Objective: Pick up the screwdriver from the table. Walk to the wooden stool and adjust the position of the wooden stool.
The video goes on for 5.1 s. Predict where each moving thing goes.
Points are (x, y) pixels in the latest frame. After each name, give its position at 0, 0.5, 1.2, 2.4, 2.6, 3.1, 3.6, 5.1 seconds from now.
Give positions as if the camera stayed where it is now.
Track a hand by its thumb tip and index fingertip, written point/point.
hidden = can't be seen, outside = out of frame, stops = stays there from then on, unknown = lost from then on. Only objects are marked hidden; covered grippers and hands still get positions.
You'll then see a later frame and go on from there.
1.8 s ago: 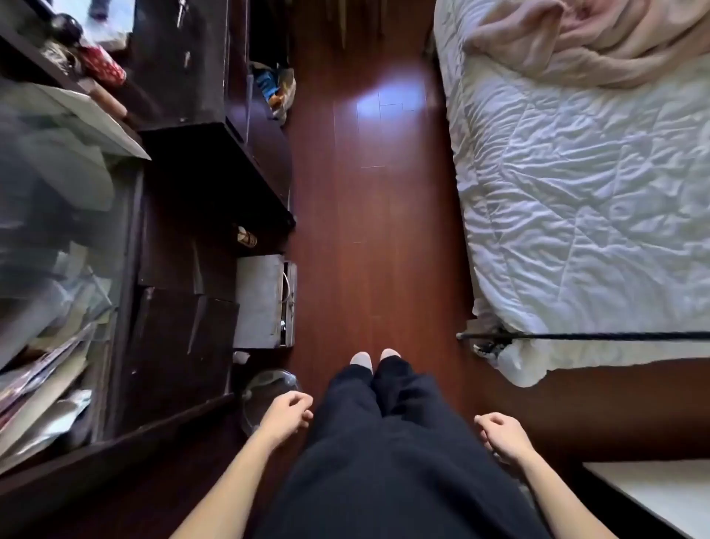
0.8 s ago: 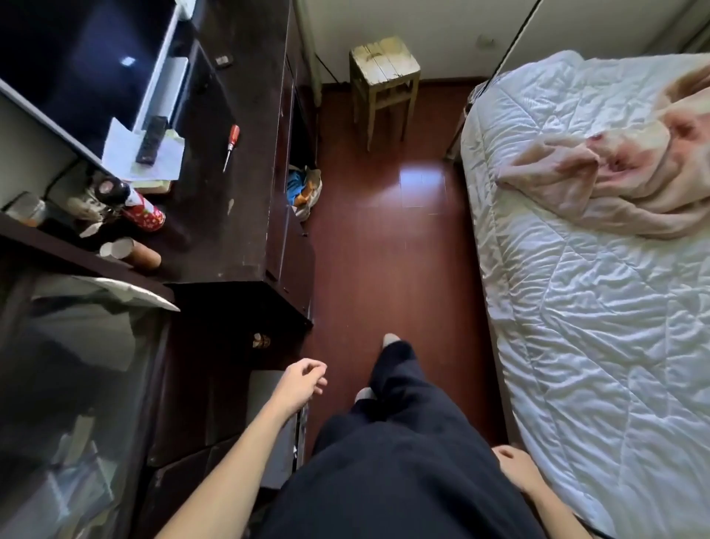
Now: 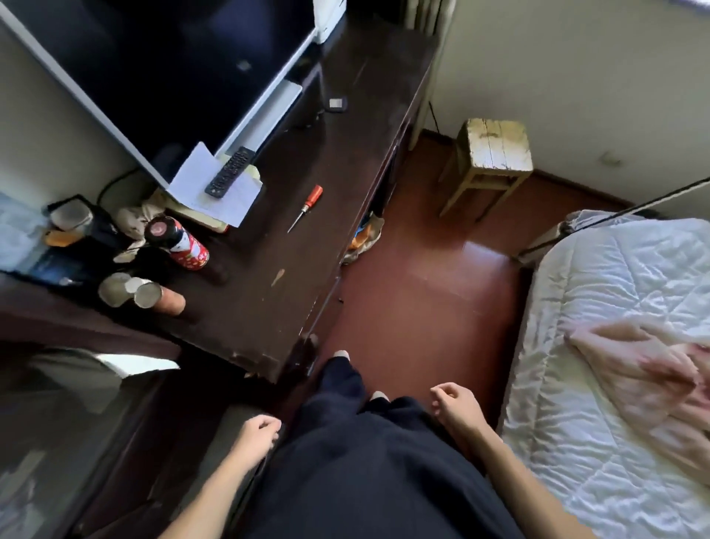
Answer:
red-handled screwdriver: (306, 207) (306, 207) (323, 220) (586, 258) (604, 229) (638, 176) (656, 150) (660, 70)
left hand: (274, 431)/(277, 436) (268, 415)/(274, 413) (263, 429)/(269, 428) (423, 238)/(423, 243) (433, 211)/(435, 214) (532, 143)/(534, 144) (539, 149)/(546, 149) (564, 98)/(570, 99)
right hand: (433, 399)/(430, 404) (333, 235)/(335, 234) (331, 214)/(333, 211) (572, 260)/(586, 270) (590, 226)/(605, 238) (627, 172)/(641, 179) (654, 143)/(657, 160) (660, 65)/(666, 76)

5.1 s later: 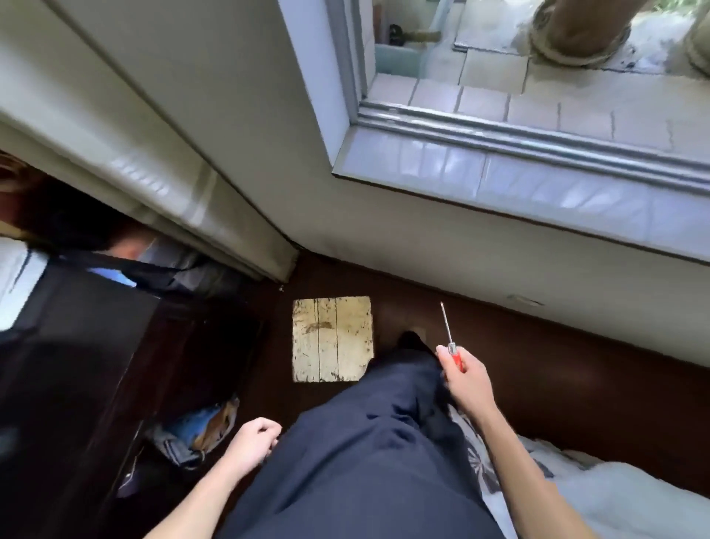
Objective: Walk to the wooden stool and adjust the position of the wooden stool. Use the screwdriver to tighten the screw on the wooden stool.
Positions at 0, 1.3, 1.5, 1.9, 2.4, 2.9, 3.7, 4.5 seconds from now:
red-handled screwdriver: (451, 346) (357, 284) (358, 277) (363, 266) (366, 300) (343, 336) (358, 337) (353, 343)
worn yellow wooden stool: (332, 339) (328, 341) (325, 330) (322, 302) (324, 301) (321, 295) (324, 301) (324, 301)
left hand: (272, 437)/(278, 442) (322, 371)/(324, 384) (315, 360)/(315, 375) (306, 329)/(305, 345) (306, 327)/(301, 352) (325, 325)/(324, 302) (331, 326)/(335, 308) (329, 334)/(333, 318)
right hand: (439, 351)/(448, 373) (356, 304)/(362, 296) (358, 296)/(363, 288) (362, 283)/(367, 279) (365, 302)/(373, 314) (342, 338)/(343, 344) (360, 339)/(366, 337) (369, 341)/(351, 338)

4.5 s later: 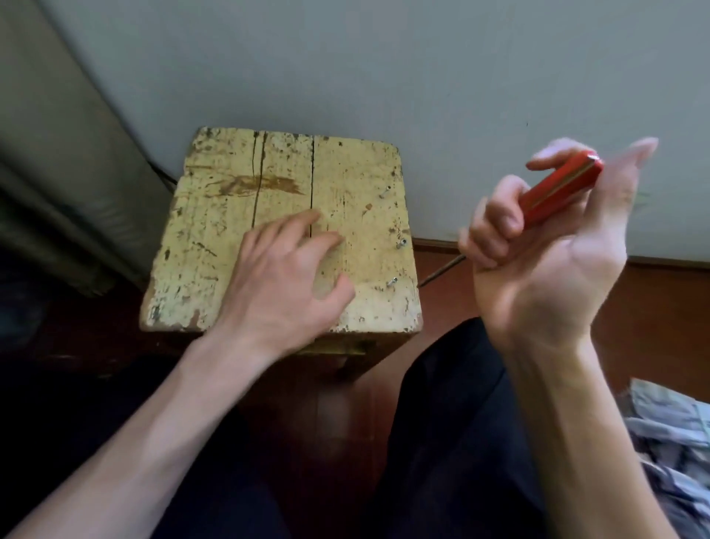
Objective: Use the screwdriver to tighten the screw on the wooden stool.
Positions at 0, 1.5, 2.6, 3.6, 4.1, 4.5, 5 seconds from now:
red-handled screwdriver: (513, 220) (476, 225) (454, 216) (444, 236) (448, 238) (453, 241) (438, 240)
left hand: (352, 279)/(345, 238) (387, 285)/(385, 285) (388, 285)/(383, 286) (387, 254)/(401, 247) (346, 217)/(362, 230) (355, 221)/(370, 234) (357, 223)/(370, 237)
right hand: (617, 157)/(524, 177) (545, 163)/(490, 204) (506, 149)/(446, 187) (473, 187)/(442, 136) (470, 200)/(450, 188) (454, 193)/(468, 186) (467, 223)/(434, 138)

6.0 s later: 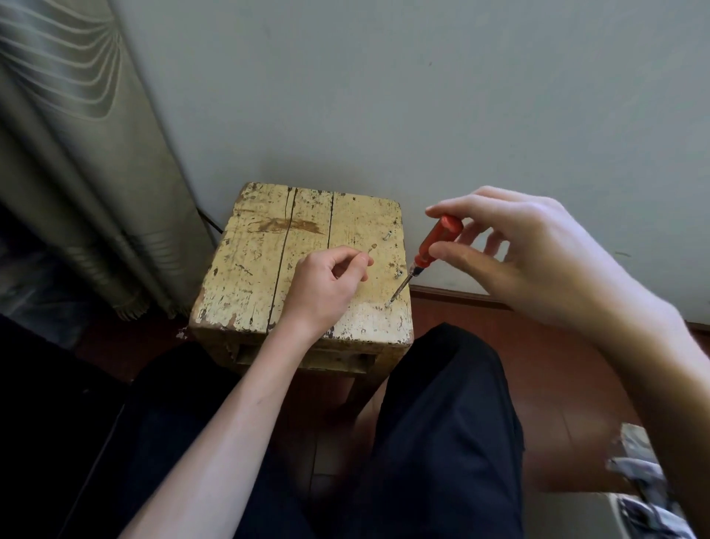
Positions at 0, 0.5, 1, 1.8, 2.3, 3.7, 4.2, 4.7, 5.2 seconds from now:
red-handled screwdriver: (422, 261) (421, 260) (420, 265) (424, 264) (423, 269) (425, 275) (429, 277) (423, 277) (425, 271)
right hand: (440, 246)/(428, 214) (427, 241)/(442, 233) (420, 222)/(450, 236) (435, 259)/(434, 247) (418, 228)/(480, 269) (423, 237)/(487, 267) (430, 286)/(425, 270) (411, 262)/(457, 269) (434, 260)/(452, 236)

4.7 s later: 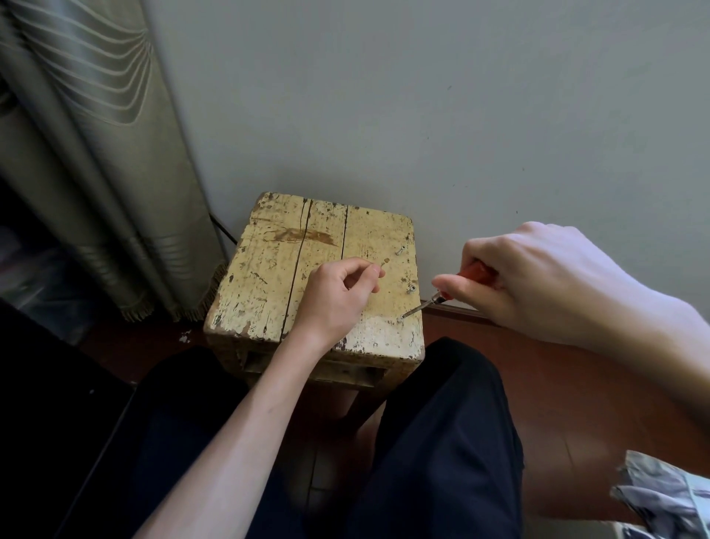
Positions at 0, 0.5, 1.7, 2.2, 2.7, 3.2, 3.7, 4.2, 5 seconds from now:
red-handled screwdriver: (444, 295) (447, 289) (437, 289) (442, 289) (440, 288) (437, 285) (440, 282) (439, 284) (433, 283)
left hand: (373, 266)/(383, 278) (375, 267)/(385, 279) (374, 266)/(384, 276) (373, 265)/(383, 277) (374, 266)/(383, 279) (375, 267)/(383, 278) (365, 254)/(366, 247) (285, 227)/(241, 230) (282, 227)/(238, 227)
right hand: (435, 279)/(476, 288) (457, 279)/(474, 256) (427, 255)/(499, 280) (458, 294)/(455, 276) (435, 273)/(475, 274) (425, 255)/(480, 268) (453, 279)/(444, 266) (435, 278)/(450, 271) (431, 276)/(442, 251)

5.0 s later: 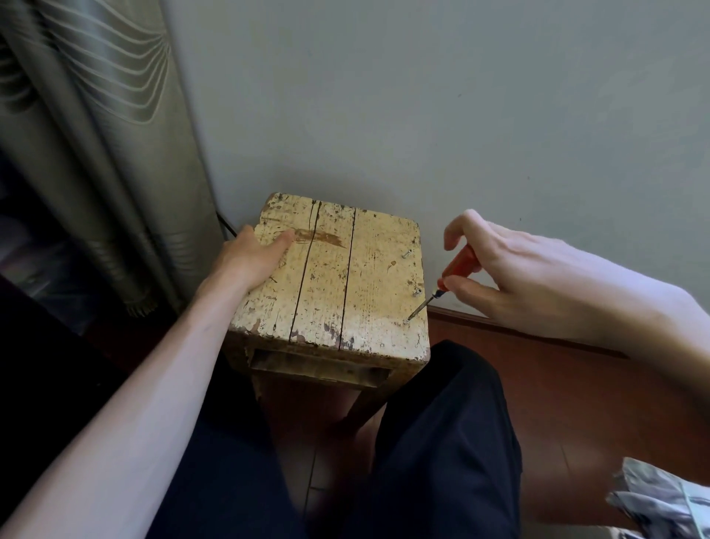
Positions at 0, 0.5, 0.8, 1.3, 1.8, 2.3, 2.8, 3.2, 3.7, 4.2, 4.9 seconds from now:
red-handled screwdriver: (444, 286) (449, 288) (442, 287) (444, 290) (447, 293) (446, 299) (447, 293) (449, 297) stops
right hand: (443, 278)/(452, 254) (450, 285)/(450, 276) (431, 272)/(461, 277) (441, 294)/(449, 270) (441, 290)/(465, 279) (433, 288)/(462, 280) (457, 293)/(448, 282) (440, 294)/(467, 284) (440, 306)/(438, 282) (445, 299)/(464, 298) (439, 306)/(453, 297)

